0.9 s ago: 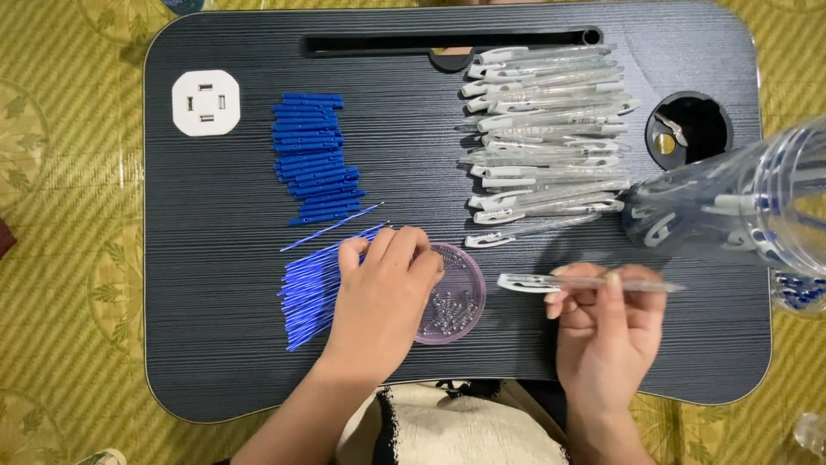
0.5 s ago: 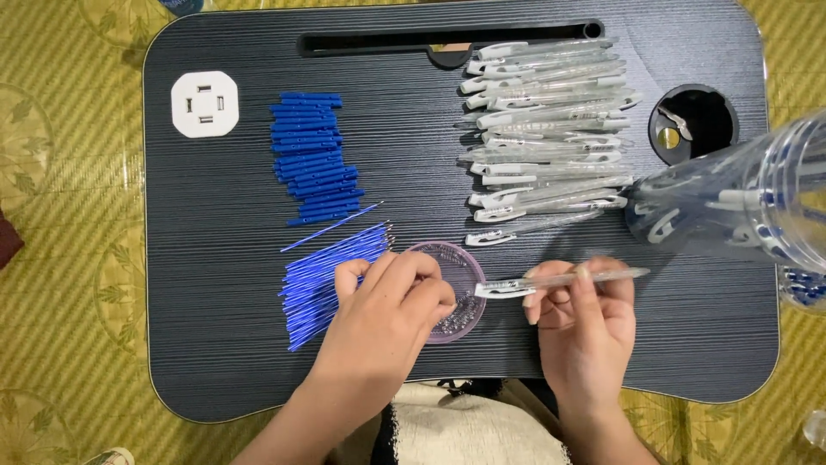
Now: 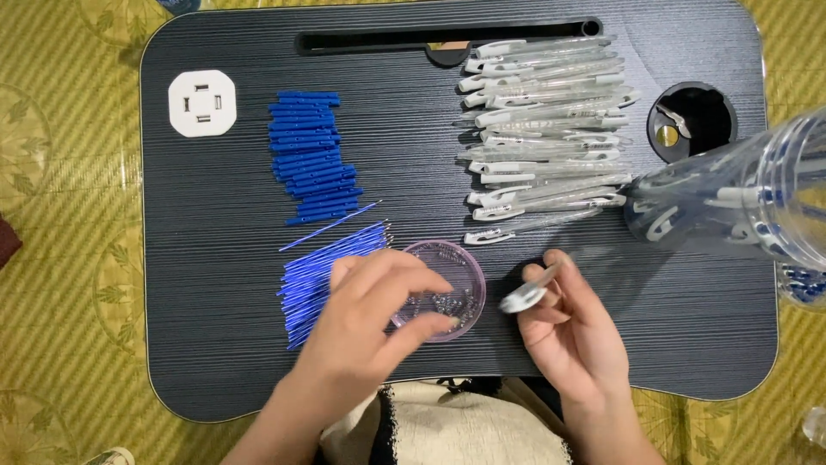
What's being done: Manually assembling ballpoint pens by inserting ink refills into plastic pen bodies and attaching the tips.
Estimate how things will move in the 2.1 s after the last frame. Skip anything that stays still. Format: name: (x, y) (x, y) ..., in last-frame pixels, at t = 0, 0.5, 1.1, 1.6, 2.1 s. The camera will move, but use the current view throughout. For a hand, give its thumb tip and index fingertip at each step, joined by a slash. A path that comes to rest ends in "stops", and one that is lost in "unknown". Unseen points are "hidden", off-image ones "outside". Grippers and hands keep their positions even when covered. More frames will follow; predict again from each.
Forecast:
clear pen body with white clip: (536, 287) (562, 279) (577, 270) (531, 272) (540, 270)
thin blue ink refill: (330, 225) (329, 227) (385, 256) (445, 288) (548, 263)
left hand: (446, 323)/(446, 302) (312, 239)/(306, 226) (330, 290)/(349, 265) (384, 315)/(401, 291) (324, 248)/(319, 224)
right hand: (569, 267)/(554, 259) (590, 262)/(573, 258) (607, 270)/(610, 260) (557, 268)/(558, 260) (572, 255)/(558, 247)

